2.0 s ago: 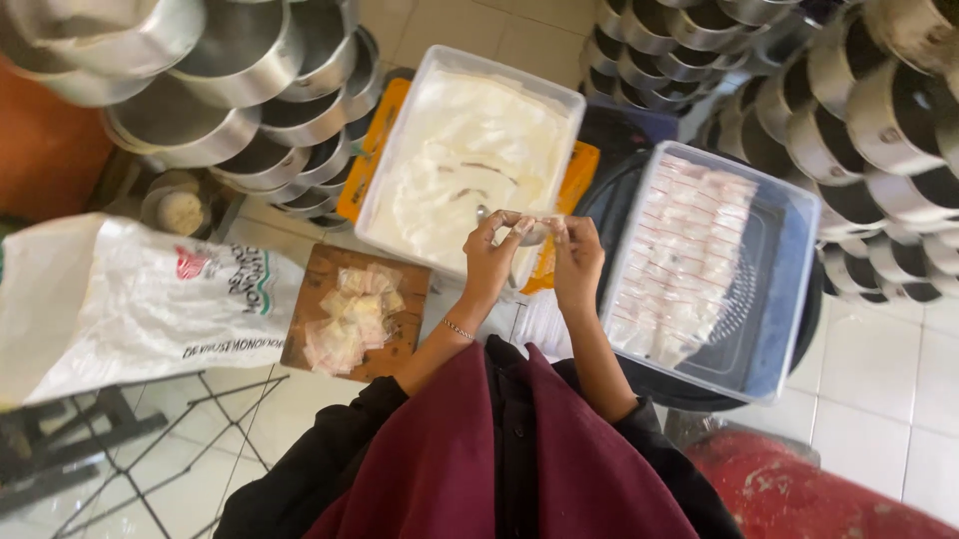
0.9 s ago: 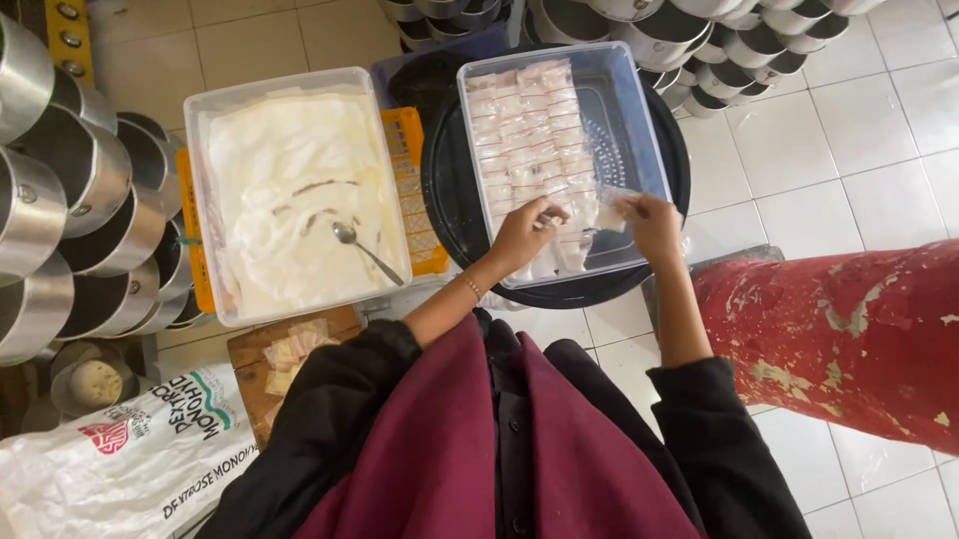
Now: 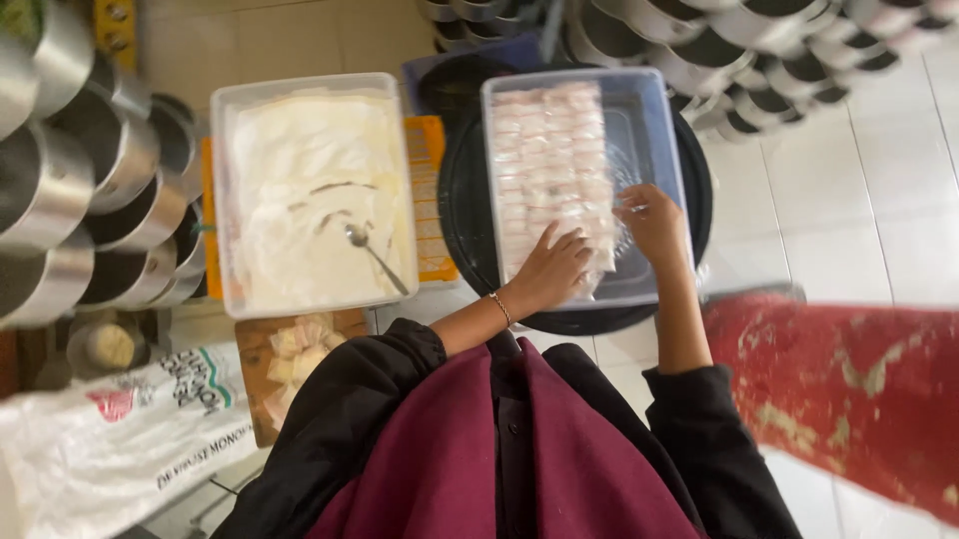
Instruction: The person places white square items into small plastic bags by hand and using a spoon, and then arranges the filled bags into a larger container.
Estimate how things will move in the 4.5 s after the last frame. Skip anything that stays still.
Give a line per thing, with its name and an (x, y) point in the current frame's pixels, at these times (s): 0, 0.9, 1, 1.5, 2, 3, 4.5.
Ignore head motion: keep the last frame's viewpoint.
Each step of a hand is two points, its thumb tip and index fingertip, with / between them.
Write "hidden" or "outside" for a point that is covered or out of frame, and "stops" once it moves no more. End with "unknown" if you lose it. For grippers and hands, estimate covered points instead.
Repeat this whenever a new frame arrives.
small clear zip bag: hidden hidden hidden hidden (241, 331) (234, 340) (296, 298)
left hand: (581, 277)/(587, 252) (252, 407)/(242, 405) (237, 428)/(236, 424) (270, 427)/(275, 417) (269, 375)/(265, 378) (250, 364)/(247, 364) (287, 300)/(286, 292)
right hand: (618, 216)/(622, 199) (277, 374)/(269, 375) (281, 383)/(274, 381) (307, 371)/(306, 366) (270, 332)/(271, 334) (241, 339)/(236, 335) (311, 302)/(313, 296)

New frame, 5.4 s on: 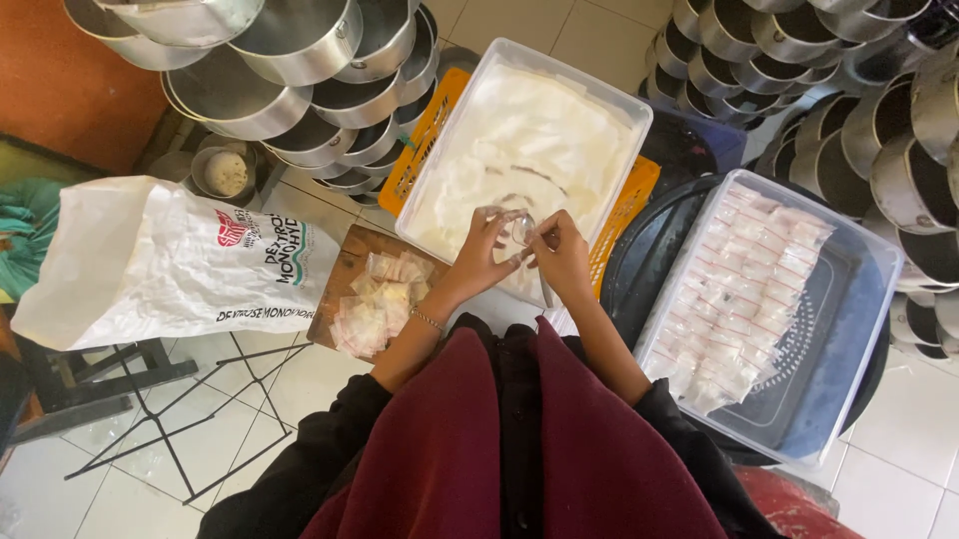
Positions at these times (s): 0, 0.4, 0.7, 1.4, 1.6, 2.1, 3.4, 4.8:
metal spoon: (542, 279) (542, 279) (542, 279) (531, 251) (541, 223) (556, 163) (534, 206) (217, 352)
small clear zip bag: (517, 234) (522, 233) (522, 238) (457, 230) (460, 230) (457, 233) (468, 234) (482, 230)
left hand: (521, 256)/(524, 209) (527, 253)/(529, 216) (529, 251)/(525, 227) (486, 236)/(471, 203) (480, 239)/(467, 210) (481, 241)/(467, 217) (481, 247)/(474, 222) (490, 239)/(481, 207)
right hand: (532, 234)/(541, 233) (531, 238)/(537, 239) (536, 242)/(543, 240) (553, 271)/(551, 270) (565, 229)/(566, 227) (600, 181)/(595, 173) (625, 187)/(607, 190) (485, 186)/(486, 195)

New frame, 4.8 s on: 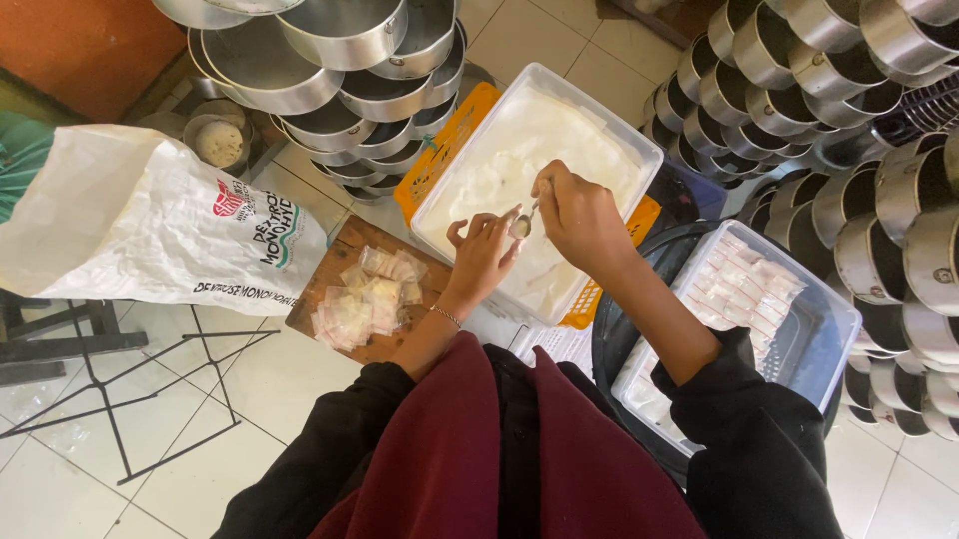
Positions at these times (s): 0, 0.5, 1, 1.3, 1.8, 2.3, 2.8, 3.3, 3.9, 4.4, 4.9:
metal spoon: (530, 211) (519, 211) (581, 189) (590, 210) (588, 186) (579, 198) (576, 218) (554, 203) (572, 248) (554, 246) (554, 246)
small clear zip bag: (511, 231) (506, 226) (497, 223) (489, 226) (486, 225) (496, 226) (511, 219) (517, 226) (513, 216) (544, 237) (540, 237)
left hand: (517, 240)/(517, 208) (518, 235)/(504, 200) (504, 234)/(494, 194) (501, 236)/(486, 197) (498, 238)/(484, 207) (503, 236)/(504, 206) (518, 233)/(521, 203) (525, 241)/(526, 212) (522, 229)/(510, 208) (549, 248)/(541, 226) (539, 237)/(538, 228)
right hand: (545, 183)/(542, 192) (528, 192)/(528, 201) (638, 166)/(629, 169) (630, 211)/(621, 210) (640, 201)/(628, 197) (656, 205)/(636, 208) (652, 199)/(632, 212) (569, 176)/(570, 197) (576, 271)/(573, 264) (546, 249)/(557, 241) (556, 240)/(561, 235)

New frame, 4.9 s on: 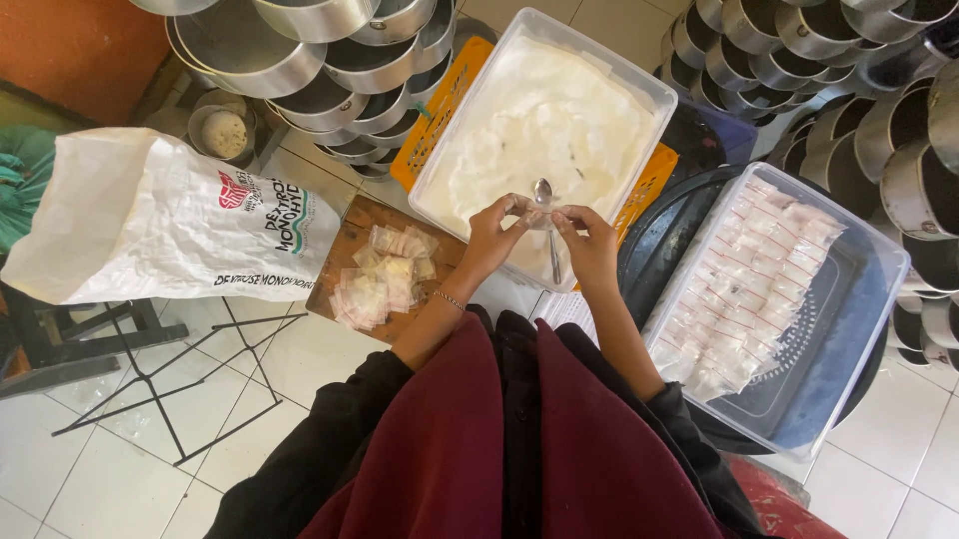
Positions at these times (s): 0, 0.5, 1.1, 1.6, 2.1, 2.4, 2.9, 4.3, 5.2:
small clear zip bag: (538, 217) (536, 221) (564, 232) (679, 303) (796, 372) (762, 357) (759, 343) hidden hidden
small clear zip bag: hidden hidden hidden hidden hidden hidden hidden (335, 235) (318, 211)
left hand: (535, 219)/(533, 210) (538, 220)/(536, 214) (555, 215)/(553, 217) (693, 299)/(692, 292) (748, 340)/(750, 331) (750, 354)/(763, 356) (735, 370)/(746, 363) (319, 296)/(323, 287) (329, 235)/(327, 239)
right hand: (554, 219)/(559, 213) (546, 221)/(550, 220) (570, 228)/(578, 226) (698, 297)/(700, 301) (813, 383)/(814, 379) (778, 363)/(778, 357) (765, 359)/(775, 351) (396, 268)/(397, 266) (348, 215)/(341, 206)

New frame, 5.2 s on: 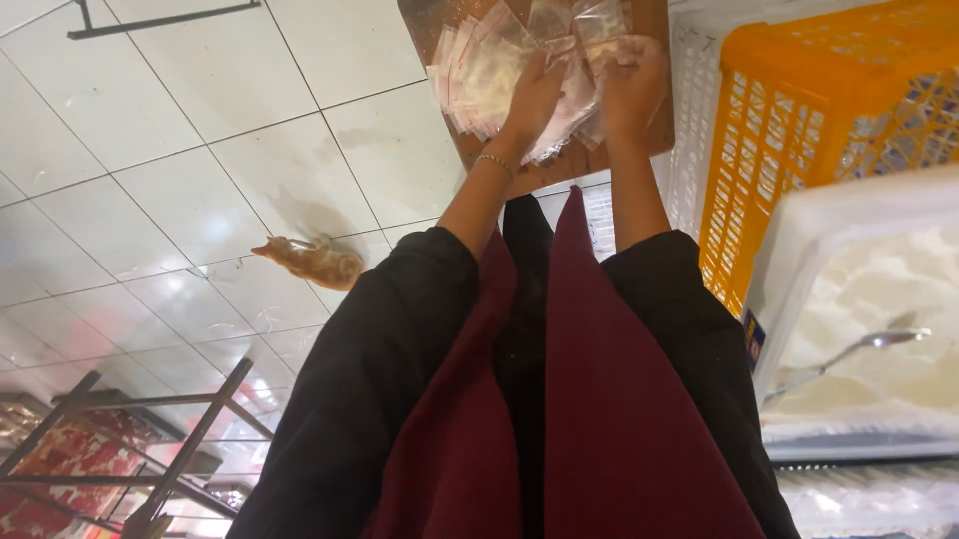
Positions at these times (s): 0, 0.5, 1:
small clear zip bag: (602, 33) (598, 44) (640, 102)
left hand: (562, 64)/(548, 47) (567, 74)/(572, 53) (586, 136)/(580, 100)
right hand: (613, 65)/(623, 43) (607, 65)/(619, 60) (609, 135)/(612, 144)

